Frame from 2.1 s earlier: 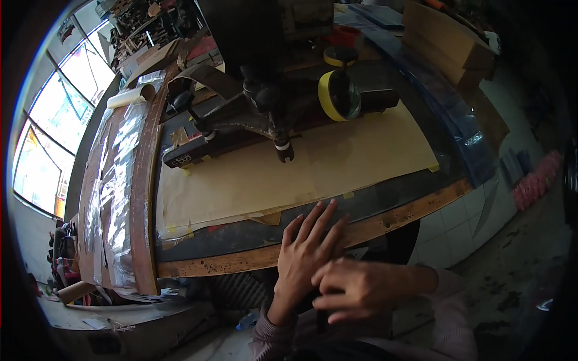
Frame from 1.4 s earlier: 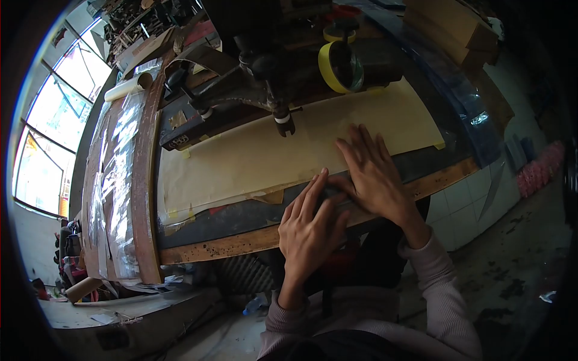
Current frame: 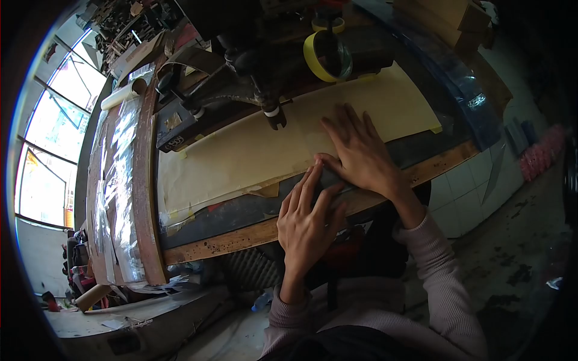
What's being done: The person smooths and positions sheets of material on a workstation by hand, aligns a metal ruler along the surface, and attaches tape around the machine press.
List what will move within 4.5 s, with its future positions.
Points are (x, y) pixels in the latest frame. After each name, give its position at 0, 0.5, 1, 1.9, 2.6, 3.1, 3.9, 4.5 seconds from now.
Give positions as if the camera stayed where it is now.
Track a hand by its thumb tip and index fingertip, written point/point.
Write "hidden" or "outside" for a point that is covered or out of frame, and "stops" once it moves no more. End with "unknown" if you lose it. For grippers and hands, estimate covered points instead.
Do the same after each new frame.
left hand: (341, 203)/(335, 187) (340, 203)/(337, 185) (326, 205)/(324, 197) (317, 226)/(322, 220) (317, 224)/(320, 220) (314, 215)/(316, 214) (322, 215)/(299, 184) (338, 205)/(343, 174)
right hand: (320, 156)/(329, 116) (319, 155)/(328, 115) (319, 155)/(330, 115) (359, 197)/(364, 200) (358, 198)/(365, 199) (346, 218)/(361, 201) (372, 207)/(376, 190) (352, 215)/(344, 187)

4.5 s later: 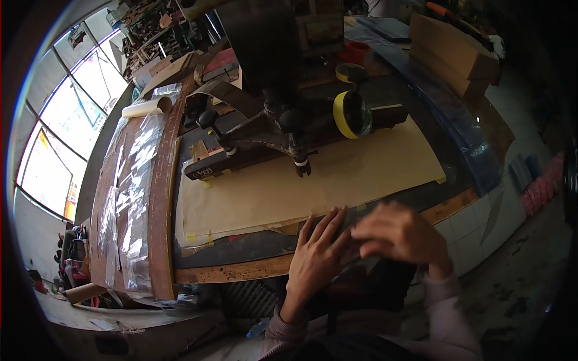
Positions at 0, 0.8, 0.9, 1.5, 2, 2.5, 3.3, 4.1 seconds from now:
clear plastic piece: (341, 182) (343, 182) (342, 187) (352, 193) (340, 188) (340, 182) (336, 185) (329, 188)
left hand: (349, 247)/(356, 221) (331, 211)/(335, 184) (329, 216)/(333, 189) (328, 223)/(334, 196) (350, 242)/(337, 223) (340, 239)/(334, 219) stops
right hand: (363, 256)/(358, 233) (355, 190)/(346, 181) (359, 197)/(351, 185) (371, 221)/(374, 197) (364, 209)/(369, 183) (356, 175)/(360, 158) (348, 166)/(351, 153) (335, 179)/(340, 161)

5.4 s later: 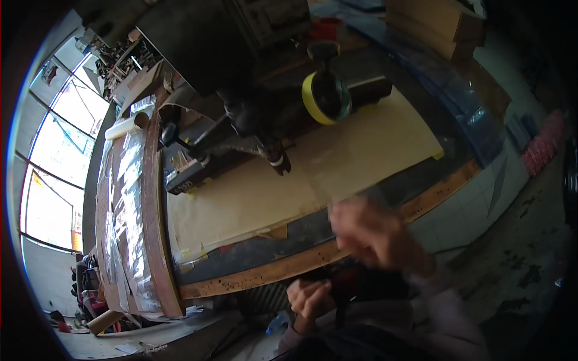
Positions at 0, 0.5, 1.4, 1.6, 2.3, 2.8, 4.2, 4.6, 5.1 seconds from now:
clear plastic piece: (323, 173) (323, 173) (323, 173) (323, 173) (323, 173) (323, 173) (339, 185) (335, 206) (328, 251)
left hand: (322, 281)/(327, 284) (323, 254)/(325, 250) (323, 255)/(326, 252) (324, 257)/(325, 253) (325, 255)/(326, 250) (325, 258)/(322, 249) (331, 215)/(307, 183) (315, 213)/(305, 202) (252, 254)/(277, 252)
right hand: (337, 242)/(335, 223) (370, 251)/(369, 228) (367, 253)/(365, 236) (366, 255)/(364, 237) (365, 253)/(364, 234) (365, 257)/(367, 248) (361, 182)/(364, 160) (357, 191)/(362, 173) (397, 242)/(394, 237)

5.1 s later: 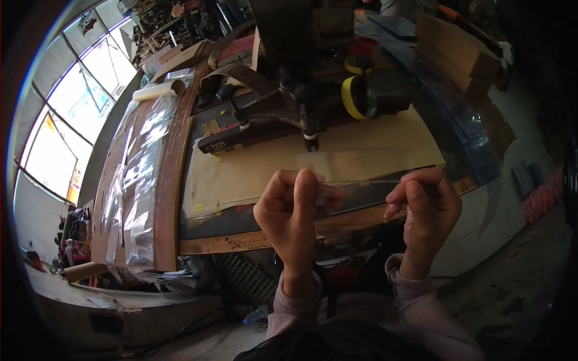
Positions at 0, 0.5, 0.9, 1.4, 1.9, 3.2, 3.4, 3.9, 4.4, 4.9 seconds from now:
clear plastic piece: (357, 183) (364, 181) (362, 193) (380, 185) (375, 189) (370, 192) (366, 192) hidden hidden hidden
long metal ruler: (119, 185) (119, 185) (119, 185) (119, 185) (122, 176) (61, 163) (81, 194) (135, 245) (226, 295) (265, 191)
left hand: (301, 172)/(317, 180) (295, 183)/(324, 178) (305, 200)/(323, 194) (124, 240)/(120, 240) (121, 228)/(121, 232) (64, 192)/(71, 196) (124, 235)/(117, 219) (334, 285)/(336, 284) (367, 318)/(354, 308) (345, 272)/(348, 247)
right hand: (407, 181)/(405, 177) (405, 179)/(401, 174) (400, 184)/(396, 181) (407, 176)/(404, 176) (402, 179)/(399, 181) (396, 184)/(393, 186) (397, 183)/(392, 180) (284, 308)/(276, 277) (310, 296)/(318, 287) (377, 254)/(384, 251)

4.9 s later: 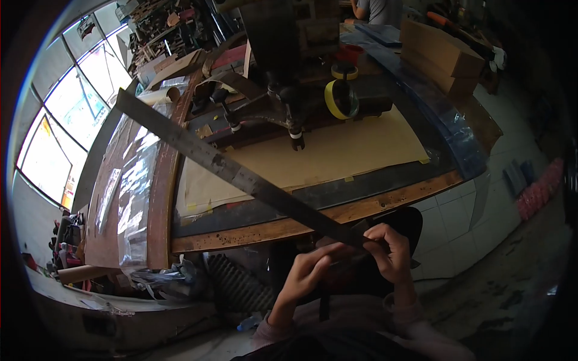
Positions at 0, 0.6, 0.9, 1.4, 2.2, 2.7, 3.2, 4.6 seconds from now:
clear plastic piece: hidden (295, 159) (316, 161) (313, 160) (312, 159) (318, 161) (316, 162) (312, 165)
long metal ruler: (253, 185) (320, 205) (334, 209) (331, 211) (323, 215) (328, 212) stops
left hand: (332, 263)/(335, 240) (260, 182)/(280, 158) (301, 179)/(301, 159) (281, 174)/(298, 156) (280, 174)/(295, 159) (289, 179)/(297, 162) (290, 182)/(295, 168) (291, 181)/(299, 163)
right hand: (362, 243)/(369, 241) (404, 260)/(406, 251) (386, 268)/(388, 268) (371, 268)/(374, 274) (364, 276)/(369, 280) (370, 273)/(374, 277) stops

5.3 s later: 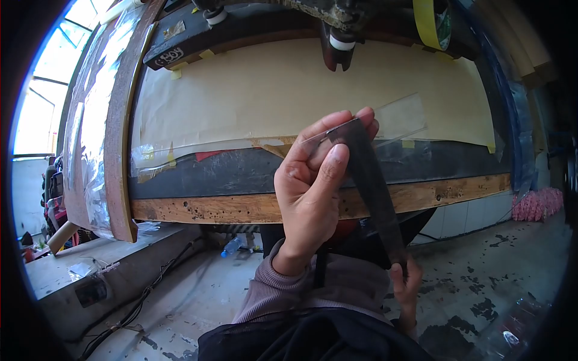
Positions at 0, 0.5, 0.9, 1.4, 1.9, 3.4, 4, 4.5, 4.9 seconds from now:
clear plastic piece: (372, 126) (374, 125) (374, 126) (360, 146) (367, 163) (357, 155) (364, 186) (189, 275) (297, 292)
long metal ruler: (375, 194) (375, 195) (377, 196) (384, 199) (393, 206) (384, 201) (437, 187) (432, 184) (422, 151)
left hand: (337, 148)/(340, 108) (339, 150)/(341, 109) (342, 151)/(340, 112) (351, 164)/(346, 110) (363, 178)/(384, 138) (351, 165)/(367, 123) (310, 181)/(347, 173) (144, 230)/(160, 257) (343, 209)/(403, 207)
right hand: (393, 264)/(394, 264) (393, 264)/(394, 265) (395, 264)/(396, 264) (403, 265)/(405, 263) (415, 267)/(414, 266) (407, 264)/(406, 262) (427, 259)/(419, 265) (421, 258)/(415, 264) (386, 284)/(401, 257)

